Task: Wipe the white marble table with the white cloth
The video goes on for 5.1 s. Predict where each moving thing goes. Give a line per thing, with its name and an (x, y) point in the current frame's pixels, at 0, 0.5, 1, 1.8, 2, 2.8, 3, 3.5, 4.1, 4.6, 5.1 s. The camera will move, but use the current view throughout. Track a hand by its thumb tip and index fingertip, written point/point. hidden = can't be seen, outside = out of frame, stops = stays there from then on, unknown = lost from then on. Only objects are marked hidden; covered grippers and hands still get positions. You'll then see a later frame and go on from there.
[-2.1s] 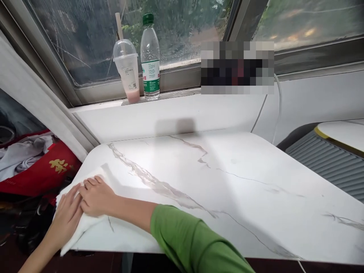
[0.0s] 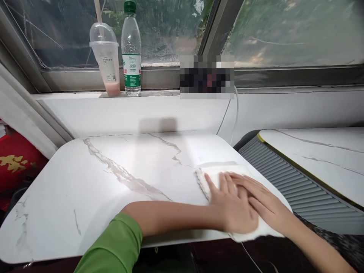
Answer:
white cloth: (236, 201) (209, 160) (197, 152) (164, 158) (159, 146) (124, 202) (124, 181) (121, 153) (54, 207) (105, 149) (128, 200)
left hand: (254, 204)/(238, 182) (218, 158)/(215, 150) (203, 150)/(202, 143) (168, 156)/(169, 147) (158, 140)/(161, 136) (127, 204)/(136, 185) (124, 174)/(130, 163) (118, 148)/(124, 143) (54, 200)/(65, 182) (103, 144)/(107, 140) (133, 200)/(135, 180)
right hand: (245, 193)/(229, 177) (218, 154)/(208, 148) (204, 147)/(197, 143) (168, 152)/(162, 148) (161, 138)/(156, 137) (132, 199)/(122, 184) (127, 170)/(121, 161) (120, 148)/(120, 140) (51, 199)/(53, 183) (106, 142)/(101, 142) (132, 192)/(120, 180)

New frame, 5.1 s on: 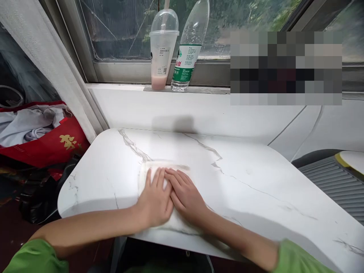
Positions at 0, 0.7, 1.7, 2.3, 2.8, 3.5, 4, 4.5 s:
white cloth: (167, 196) (181, 149) (259, 163) (247, 198) (210, 157) (180, 197) (149, 144) (127, 169)
left hand: (172, 197)/(173, 177) (182, 145)/(185, 139) (268, 161)/(268, 153) (255, 198)/(255, 182) (216, 159)/(216, 147) (178, 203)/(185, 185) (148, 143)/(152, 136) (123, 170)/(132, 160)
right hand: (171, 188)/(159, 174) (185, 143)/(178, 139) (270, 157)/(258, 151) (259, 198)/(244, 178) (217, 156)/(208, 147) (182, 199)/(174, 180) (151, 144)/(149, 134) (125, 172)/(126, 157)

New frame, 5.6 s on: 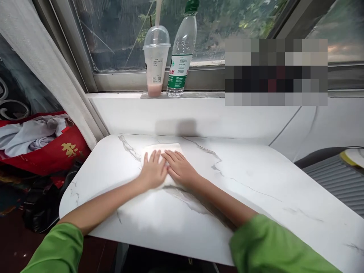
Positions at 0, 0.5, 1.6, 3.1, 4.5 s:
white cloth: (163, 165) (280, 207) (240, 176) (175, 214) (92, 205)
left hand: (166, 167)/(166, 156) (302, 217)/(289, 192) (249, 180)/(249, 166) (176, 210)/(186, 193) (84, 204)/(92, 187)
right hand: (168, 167)/(161, 157) (299, 208)/(277, 192) (249, 175)/(239, 162) (178, 209)/(176, 185) (85, 203)/(91, 181)

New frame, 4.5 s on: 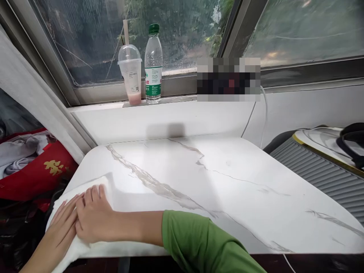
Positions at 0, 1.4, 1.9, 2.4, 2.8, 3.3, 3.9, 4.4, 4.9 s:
white cloth: (81, 224) (176, 173) (189, 165) (289, 207) (242, 156) (231, 167) (197, 180) (179, 157) (148, 224)
left hand: (72, 224)/(81, 204) (178, 167)/(182, 159) (194, 162)/(194, 153) (320, 211)/(303, 187) (250, 154)/(247, 144) (238, 169)/(238, 157) (198, 167)/(197, 158) (180, 152)/(180, 146) (144, 225)/(155, 202)
right hand: (74, 222)/(79, 197) (179, 162)/(172, 156) (196, 159)/(187, 153) (314, 201)/(286, 184) (252, 150)/(239, 144) (240, 163)/(230, 153) (202, 172)/(195, 159) (182, 156)/(180, 146) (143, 237)/(141, 202)

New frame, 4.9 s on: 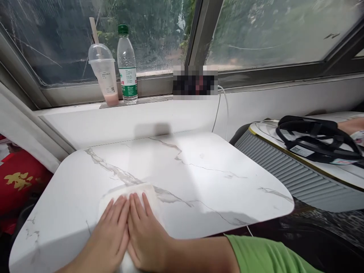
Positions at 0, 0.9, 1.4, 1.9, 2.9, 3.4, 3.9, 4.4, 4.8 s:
white cloth: (130, 226) (83, 186) (136, 188) (162, 152) (204, 147) (199, 162) (179, 194) (160, 153) (140, 217)
left hand: (126, 228)/(135, 203) (79, 180)/(82, 167) (133, 177)/(135, 162) (161, 148)/(160, 140) (204, 139)/(205, 135) (202, 151)/(202, 146) (178, 179)/(177, 167) (157, 146)/(160, 141) (140, 205)/(142, 186)
right hand: (125, 241)/(122, 205) (80, 182)/(80, 171) (136, 180)/(130, 170) (164, 147)/(157, 142) (208, 141)/(200, 135) (205, 156)/(202, 148) (181, 187)/(174, 171) (159, 149)/(157, 142) (145, 214)/(136, 190)

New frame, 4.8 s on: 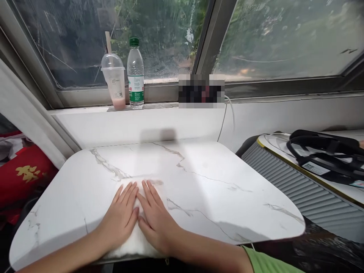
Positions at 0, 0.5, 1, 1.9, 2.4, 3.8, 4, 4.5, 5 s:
white cloth: (136, 218) (114, 162) (77, 209) (111, 161) (153, 211) (241, 192) (223, 168) (207, 161) (193, 199)
left hand: (137, 207)/(141, 188) (113, 157)/(117, 151) (77, 203)/(85, 183) (109, 155)/(111, 150) (154, 205)/(155, 186) (250, 189)/(238, 170) (227, 164)/(221, 153) (209, 158)/(207, 149) (198, 196)/(196, 178)
right hand: (141, 216)/(134, 192) (116, 160)/(117, 151) (77, 203)/(85, 183) (111, 156)/(112, 149) (155, 206)/(150, 184) (247, 185)/(232, 169) (227, 161)/(217, 152) (212, 157)/(205, 148) (198, 191)/(190, 176)

